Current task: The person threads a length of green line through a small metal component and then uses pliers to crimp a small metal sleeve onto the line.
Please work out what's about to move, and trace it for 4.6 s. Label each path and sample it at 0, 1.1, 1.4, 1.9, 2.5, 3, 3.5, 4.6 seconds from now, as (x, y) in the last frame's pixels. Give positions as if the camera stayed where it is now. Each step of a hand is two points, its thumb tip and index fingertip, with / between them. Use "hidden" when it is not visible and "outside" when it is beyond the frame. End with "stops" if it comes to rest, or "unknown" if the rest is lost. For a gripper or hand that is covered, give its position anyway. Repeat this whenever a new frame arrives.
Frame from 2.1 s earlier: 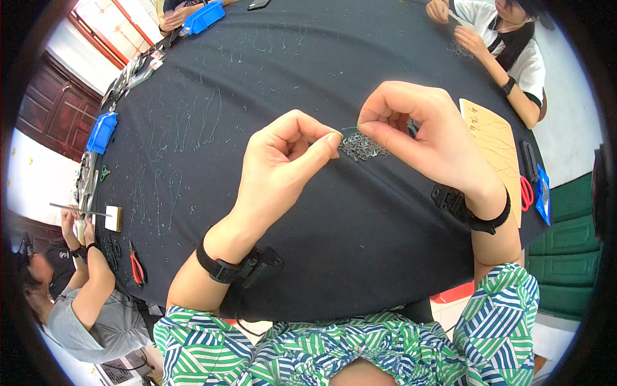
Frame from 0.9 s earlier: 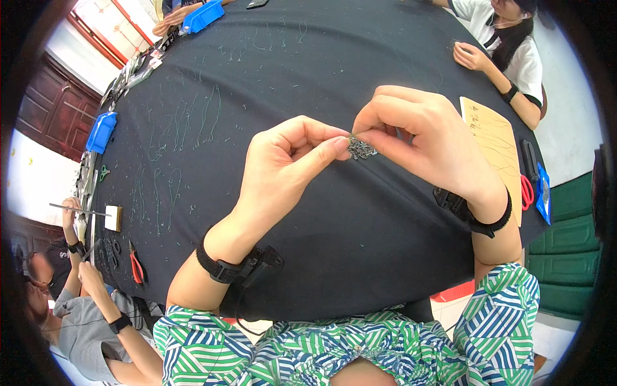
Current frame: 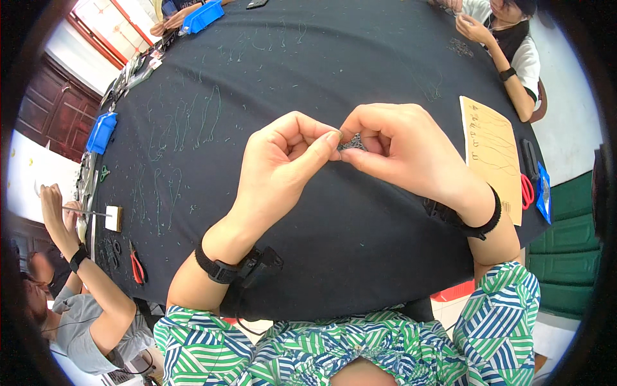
green line with small fitting: (339, 141) (339, 143) (338, 138) (324, 136) (326, 124) (329, 124) (327, 125) (329, 134)
left hand: (335, 136)/(335, 137) (330, 140)/(325, 143) (328, 137)/(324, 142) (319, 126)/(318, 128) (315, 127)/(311, 129) (319, 130)/(314, 133) (312, 132)/(303, 133) (317, 138)/(308, 139)
right hand: (354, 152)/(357, 143) (351, 140)/(345, 124) (346, 128)/(347, 135) (330, 144)/(328, 150) (345, 132)/(347, 126) (346, 129)/(344, 119) (343, 137)/(349, 126) (348, 139)/(353, 130)

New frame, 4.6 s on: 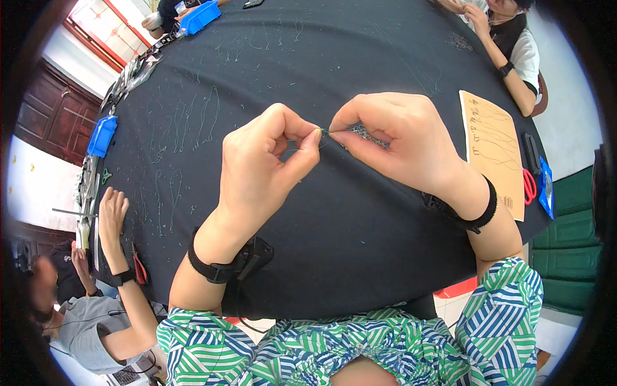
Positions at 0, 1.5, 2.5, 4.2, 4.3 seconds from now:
left hand: (313, 136)/(303, 137) (311, 132)/(303, 136) (321, 149)/(311, 147) (309, 131)/(302, 131) (309, 132)/(302, 132)
right hand: (344, 136)/(349, 126) (343, 133)/(348, 121) (337, 131)/(339, 129) (332, 152)/(343, 150) (333, 153)/(343, 150)

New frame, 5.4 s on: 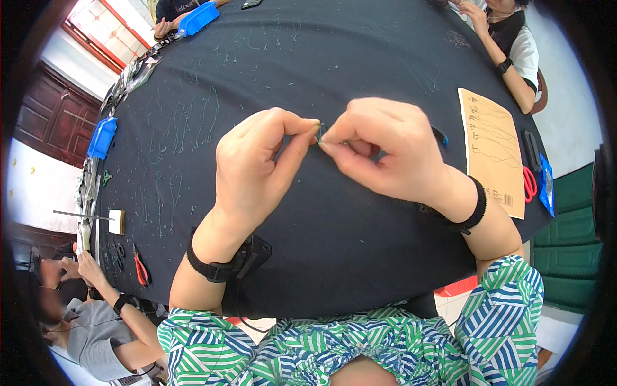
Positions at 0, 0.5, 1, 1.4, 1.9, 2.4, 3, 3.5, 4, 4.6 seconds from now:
green line with small fitting: (320, 131) (327, 133) (327, 130) (319, 130) (334, 129) (321, 132) (333, 133) (281, 94) (298, 106) (326, 122)
left hand: (307, 134)/(304, 129) (314, 140)/(306, 136) (312, 139)/(308, 135) (308, 133)/(304, 130) (318, 139)/(314, 138) (310, 132)/(304, 133) (320, 138)/(314, 141) (270, 96)/(276, 95) (282, 104)/(287, 104) (314, 129)/(312, 125)
right hand: (335, 144)/(340, 141) (329, 131)/(334, 135) (338, 129)/(343, 121) (326, 143)/(334, 143) (340, 115)/(342, 107) (332, 150)/(340, 146) (328, 122)/(328, 124) (322, 183)/(325, 179) (325, 182)/(311, 176) (339, 135)/(341, 125)

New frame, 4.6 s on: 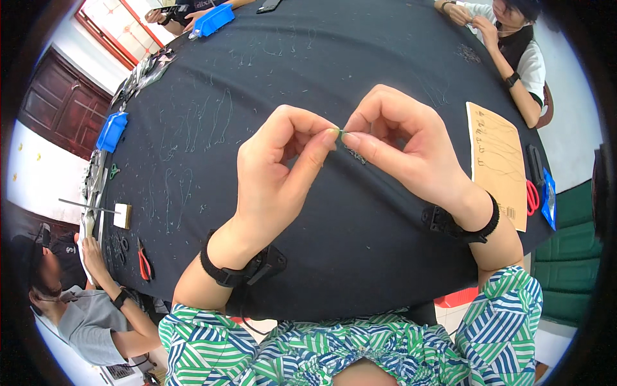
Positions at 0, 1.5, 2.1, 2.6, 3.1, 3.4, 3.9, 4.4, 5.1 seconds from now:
green line with small fitting: (341, 131) (311, 114) (309, 113) (306, 111) (313, 107) (316, 102) (285, 94) (324, 116) (348, 137)
black pliers with blue-tipped handles: hidden (384, 108) (361, 126) (360, 130) (393, 104) (449, 83) (441, 83) (403, 125) hidden
left hand: (330, 137)/(328, 133) (303, 115)/(303, 117) (304, 116)/(299, 122) (303, 115)/(299, 123) (300, 114)/(295, 120) (295, 113)/(290, 118) (272, 101)/(269, 107) (312, 124)/(311, 119) (334, 143)/(334, 136)
right hand: (353, 144)/(355, 135) (404, 129)/(417, 115) (393, 159)/(413, 144) (387, 162)/(408, 147) (408, 133)/(425, 119) (455, 99)/(466, 95) (445, 100)/(451, 92) (412, 140)/(421, 129) (365, 143)/(367, 142)

